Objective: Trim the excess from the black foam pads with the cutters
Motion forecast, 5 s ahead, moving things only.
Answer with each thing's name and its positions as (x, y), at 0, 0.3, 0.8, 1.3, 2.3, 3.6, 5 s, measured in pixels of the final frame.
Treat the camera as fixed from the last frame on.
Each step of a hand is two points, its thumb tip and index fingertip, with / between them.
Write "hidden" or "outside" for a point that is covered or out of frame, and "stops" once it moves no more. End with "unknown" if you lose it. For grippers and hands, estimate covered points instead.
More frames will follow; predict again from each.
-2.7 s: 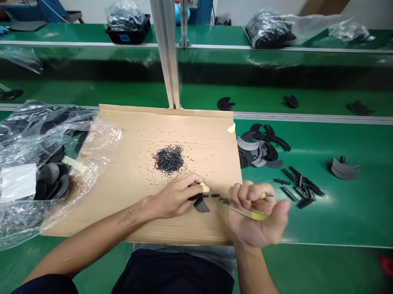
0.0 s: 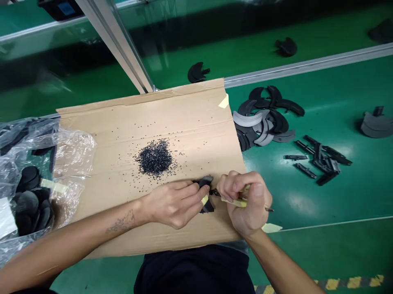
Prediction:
yellow-handled cutters: (237, 198) (236, 196) (232, 195) (240, 190) (269, 183) stops
curved black foam piece with stem: (206, 194) (207, 193) (205, 193) (204, 196) (206, 194) (181, 189) (196, 199)
left hand: (199, 202)/(201, 199) (202, 198)/(205, 194) (201, 208)/(205, 193) (205, 212)/(207, 195) (199, 202)/(207, 188) (179, 196)/(181, 178) (186, 205)/(187, 209)
right hand: (257, 179)/(236, 192) (258, 177)/(237, 190) (257, 182)/(234, 194) (305, 180)/(270, 196) (225, 194)/(215, 186) (187, 194)/(181, 198) (196, 201)/(193, 205)

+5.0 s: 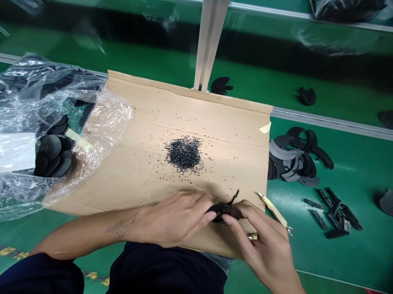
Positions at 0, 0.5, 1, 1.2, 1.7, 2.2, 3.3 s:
curved black foam piece with stem: (225, 212) (224, 215) (230, 225) (230, 221) (223, 224) (224, 227) (227, 213)
left hand: (214, 213)/(206, 215) (213, 220)/(205, 214) (216, 219)/(205, 222) (220, 209)/(206, 217) (220, 209)/(217, 211) (214, 211)/(197, 220) (217, 210)/(203, 220)
right hand: (227, 213)/(224, 217) (222, 211)/(227, 228) (226, 220)/(230, 232) (224, 216)/(228, 224) (235, 225)/(221, 222) (237, 229)/(221, 224) (232, 217)/(218, 212)

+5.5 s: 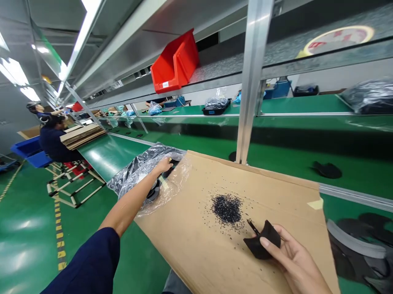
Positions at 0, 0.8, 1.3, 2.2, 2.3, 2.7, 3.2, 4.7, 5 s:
curved black foam piece with stem: (263, 241) (254, 223) (251, 225) (246, 234) (247, 234) (243, 228) (241, 234) (229, 223) (233, 233)
oval black foam pad: (170, 167) (239, 219) (236, 218) (235, 230) (236, 230) (233, 224) (234, 231) (223, 219) (227, 229)
left hand: (181, 160)/(179, 159) (233, 216)/(241, 218) (237, 225)/(242, 210) (238, 226)/(243, 219) (239, 227)/(243, 218) (240, 229)/(243, 213) (237, 231)/(243, 219) (231, 218)/(234, 214) (234, 233)/(238, 228)
right hand: (262, 234)/(256, 223) (252, 217)/(246, 215) (244, 223)/(242, 219) (245, 223)/(243, 234) (251, 221)/(244, 234) (247, 230)/(240, 226) (248, 239)/(238, 228) outside outside

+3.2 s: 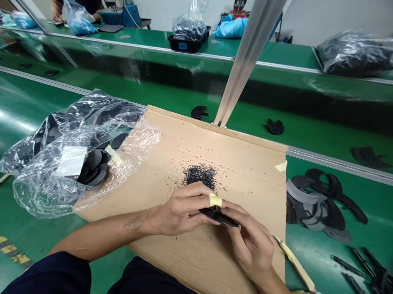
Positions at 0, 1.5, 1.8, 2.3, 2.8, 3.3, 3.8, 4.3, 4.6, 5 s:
yellow-handled cutters: (300, 271) (290, 284) outside (246, 227) (227, 208) (234, 211) (232, 211) (232, 210) (234, 208) (235, 213)
curved black foam piece with stem: (222, 217) (209, 203) (212, 214) (222, 256) (205, 211) (212, 196) (211, 197) (210, 196) (209, 197) (208, 187)
oval black foam pad: (214, 215) (202, 200) (206, 210) (215, 247) (197, 206) (206, 194) (206, 195) (205, 194) (204, 197) (203, 184)
left hand: (219, 218)/(228, 204) (209, 196)/(212, 188) (212, 211)/(215, 202) (227, 253)/(232, 238) (213, 213)/(223, 205) (212, 199)/(223, 191) (211, 199)/(223, 193) (211, 200)/(224, 194) (210, 202)/(223, 194) (208, 184)/(210, 174)
right hand: (227, 217)/(218, 208) (281, 263)/(277, 247) outside (245, 248)/(230, 227) (220, 219)/(209, 191) (230, 212)/(227, 192) (229, 209)/(226, 189) (232, 209)/(226, 194) (233, 203)/(231, 190) (231, 211)/(225, 193)

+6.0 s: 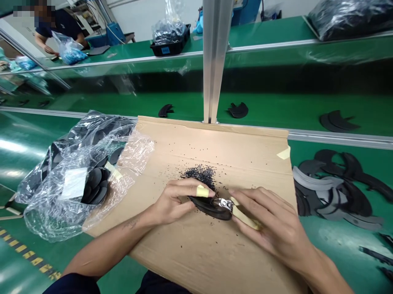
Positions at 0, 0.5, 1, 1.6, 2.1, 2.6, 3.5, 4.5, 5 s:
yellow-handled cutters: (238, 212) (236, 213) (237, 216) (244, 205) (249, 201) (252, 197) (260, 191) stops
curved black foam piece with stem: (212, 208) (213, 212) (214, 216) (167, 155) (153, 89) (116, 103) stops
oval black foam pad: (207, 207) (208, 211) (209, 214) (162, 154) (151, 89) (116, 103) stops
curved black foam piece with stem: (166, 110) (166, 110) (166, 110) (166, 110) (166, 110) (138, 92) (216, 211) (233, 196) (222, 193)
oval black foam pad: hidden hidden hidden hidden hidden hidden (146, 167) (196, 174) (202, 188)
left hand: (204, 198)/(217, 193) (206, 203)/(218, 197) (207, 208)/(220, 202) (172, 147)/(180, 155) (154, 102)/(153, 98) (167, 100)/(164, 98) (144, 165)/(149, 167) (190, 169)/(199, 170) (204, 194)/(205, 192)
right hand: (237, 207)/(230, 194) (236, 210)/(227, 194) (236, 216)/(226, 199) (241, 203)/(232, 188) unknown

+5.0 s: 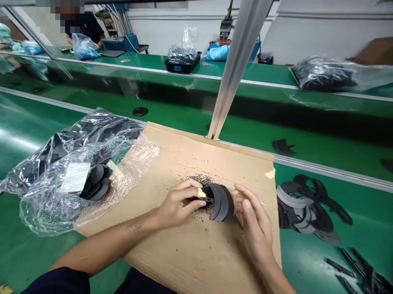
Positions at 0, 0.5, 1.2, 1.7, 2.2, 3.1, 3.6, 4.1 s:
curved black foam piece with stem: (220, 203) (226, 211) (219, 211) (219, 216) (212, 219) (212, 227) (204, 227) (206, 218)
oval black foam pad: (203, 196) (204, 194) (210, 209) (210, 214) (204, 216) (204, 223) (199, 228) (199, 217)
left hand: (205, 201)/(205, 200) (203, 198)/(204, 190) (206, 207)/(217, 191) (205, 210)/(217, 196) (211, 221)/(219, 206) (212, 233)/(218, 217) (209, 221)/(212, 219) (211, 218)/(215, 207)
right hand: (240, 199)/(230, 185) (226, 201)/(227, 202) (215, 209)/(218, 212) (213, 211)/(212, 213) (215, 220)/(210, 220) (214, 223)/(215, 233) (212, 222)/(208, 214) (217, 218)/(216, 207)

